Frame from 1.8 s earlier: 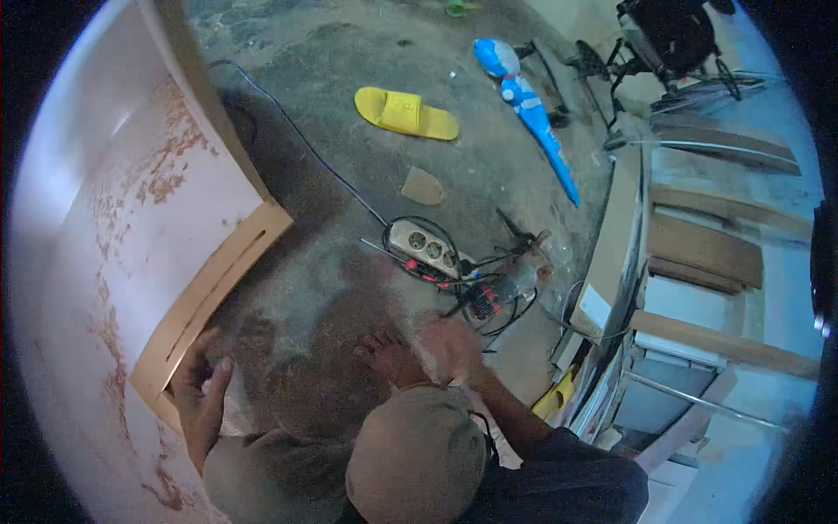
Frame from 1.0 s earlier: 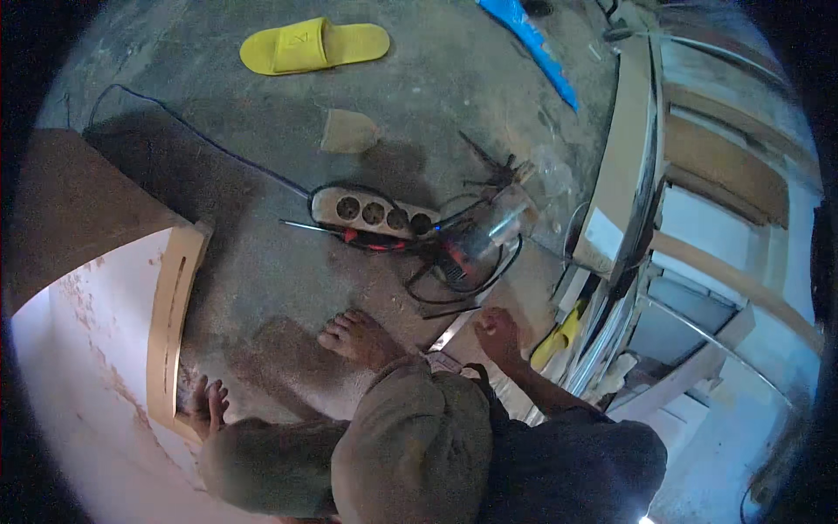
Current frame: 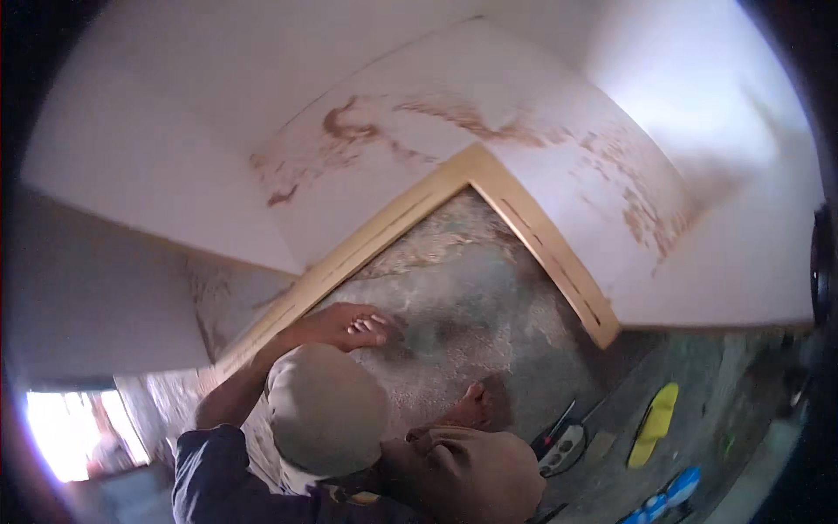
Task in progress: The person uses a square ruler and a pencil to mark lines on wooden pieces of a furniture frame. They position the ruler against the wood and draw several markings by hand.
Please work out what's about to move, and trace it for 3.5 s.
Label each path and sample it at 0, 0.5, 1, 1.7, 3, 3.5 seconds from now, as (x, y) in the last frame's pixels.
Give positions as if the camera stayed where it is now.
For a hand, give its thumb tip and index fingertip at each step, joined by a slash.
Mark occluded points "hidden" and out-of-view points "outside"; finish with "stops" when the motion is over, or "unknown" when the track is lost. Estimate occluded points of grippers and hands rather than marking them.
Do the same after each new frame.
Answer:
left hand: (386, 340)/(392, 325) (361, 310)/(342, 281) (381, 303)/(381, 284) (296, 316)/(309, 316) (284, 330)/(295, 345) (294, 327)/(302, 343)
right hand: (499, 425)/(509, 421) (476, 369)/(488, 377) (443, 290)/(440, 299) (387, 274)/(386, 273) (366, 272)/(375, 264) (368, 269)/(377, 257)

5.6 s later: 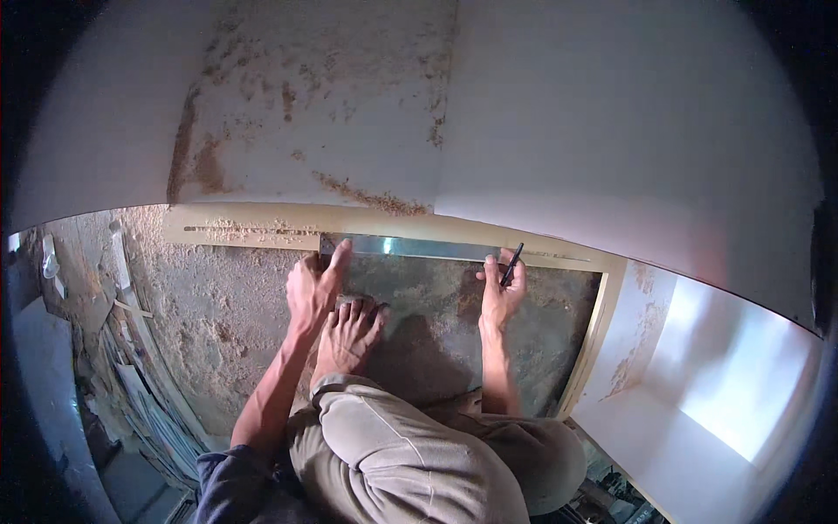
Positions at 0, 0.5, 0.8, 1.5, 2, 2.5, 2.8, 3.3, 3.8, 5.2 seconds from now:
dark pencil: (512, 265) (512, 264) (513, 263) (516, 250) (452, 239) (478, 240) (509, 250) (436, 237) (479, 246) (496, 261)
left hand: (347, 247)/(330, 273) (431, 309)/(431, 259) (431, 302)/(432, 256) (426, 301)/(437, 256) (437, 304)/(437, 255) (437, 303)/(438, 254) (438, 303)/(437, 254) (425, 309)/(430, 260) (431, 305)/(434, 256) (383, 267)/(392, 238)
right hand: (492, 258)/(502, 251) (491, 257)/(502, 252) (493, 260)/(505, 253) (508, 244)/(495, 250) (434, 235)/(431, 233) (457, 237)/(456, 236) (489, 245)/(491, 244) (414, 238)/(414, 235) (460, 241)/(463, 236) (489, 272)/(487, 251)

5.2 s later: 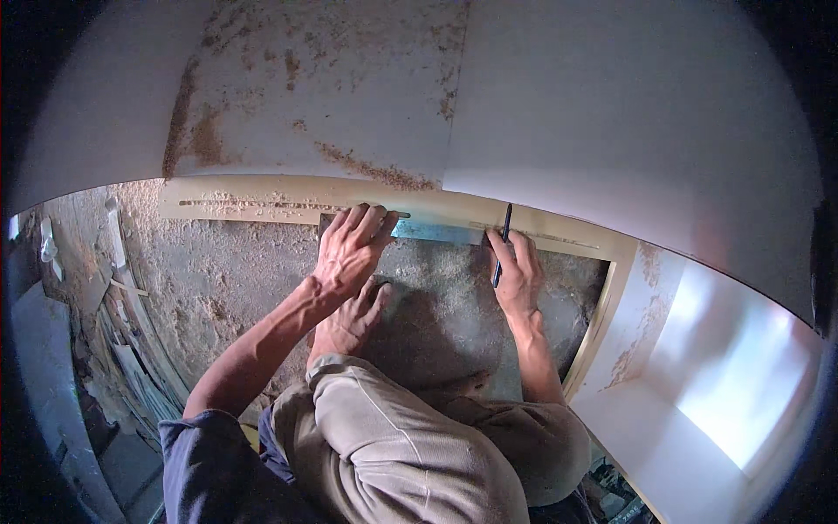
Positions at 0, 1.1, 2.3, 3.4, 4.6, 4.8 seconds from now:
metal try square with dark handle: (399, 228) (400, 225) (403, 226) (399, 226) (382, 222) (380, 222)
dark pencil: (503, 242) (501, 241) (501, 241) (502, 241) (459, 217) (457, 222)
left hand: (385, 244)/(395, 214) (382, 238)/(395, 213) (381, 242)/(390, 215) (386, 245)/(417, 215) (399, 256)/(436, 229) (397, 255)/(436, 229)
right hand: (495, 253)/(494, 232) (497, 249)/(494, 229) (500, 250)/(494, 229) (500, 251)/(494, 231) (433, 217)/(429, 213) (430, 219)/(426, 214)

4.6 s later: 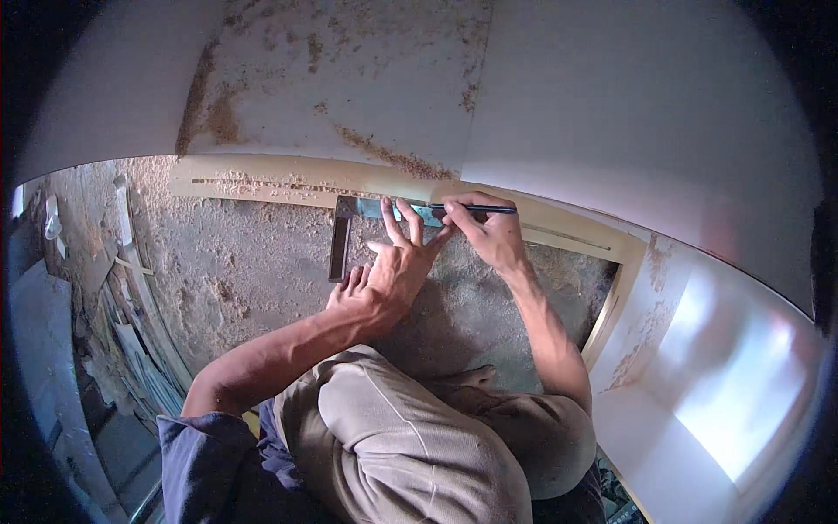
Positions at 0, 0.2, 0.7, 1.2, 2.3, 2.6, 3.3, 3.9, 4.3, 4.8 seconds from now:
dark pencil: (475, 208) (473, 213) (483, 208) (478, 210) (508, 223) (525, 228) (507, 224) (490, 215) (473, 213) (494, 244)
right hand: (449, 207)/(445, 203) (447, 209)/(443, 204) (456, 212)/(453, 207) (454, 214)/(451, 207) (485, 221)/(480, 216) (500, 225)/(499, 220) (479, 221)/(474, 214) (461, 215)/(455, 208) (448, 213)/(443, 206) (489, 245)/(488, 226)

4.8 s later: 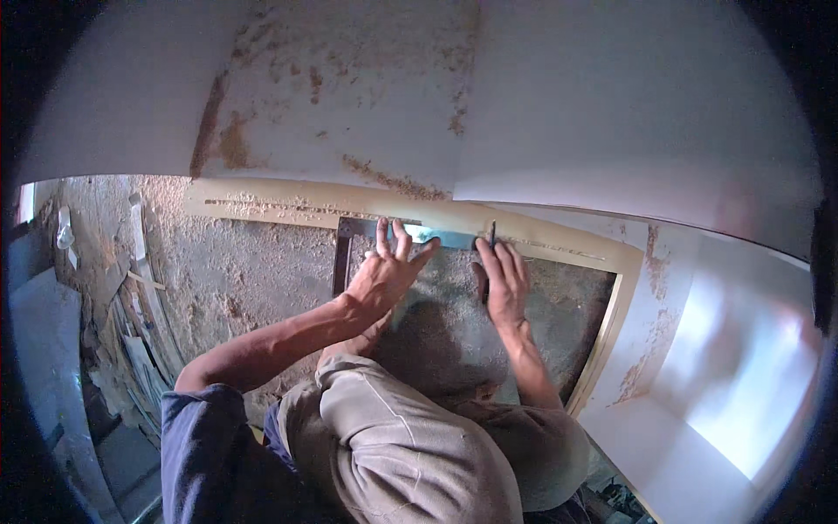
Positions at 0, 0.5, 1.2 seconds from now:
metal try square with dark handle: (410, 233) (416, 285) (564, 302)
dark pencil: (490, 259) (473, 316) (540, 355)
left hand: (396, 264)/(432, 234) (379, 281)/(393, 263) (388, 328)/(399, 305)
right hand: (485, 261)/(483, 242) (459, 324)/(465, 305) (530, 340)/(547, 338)

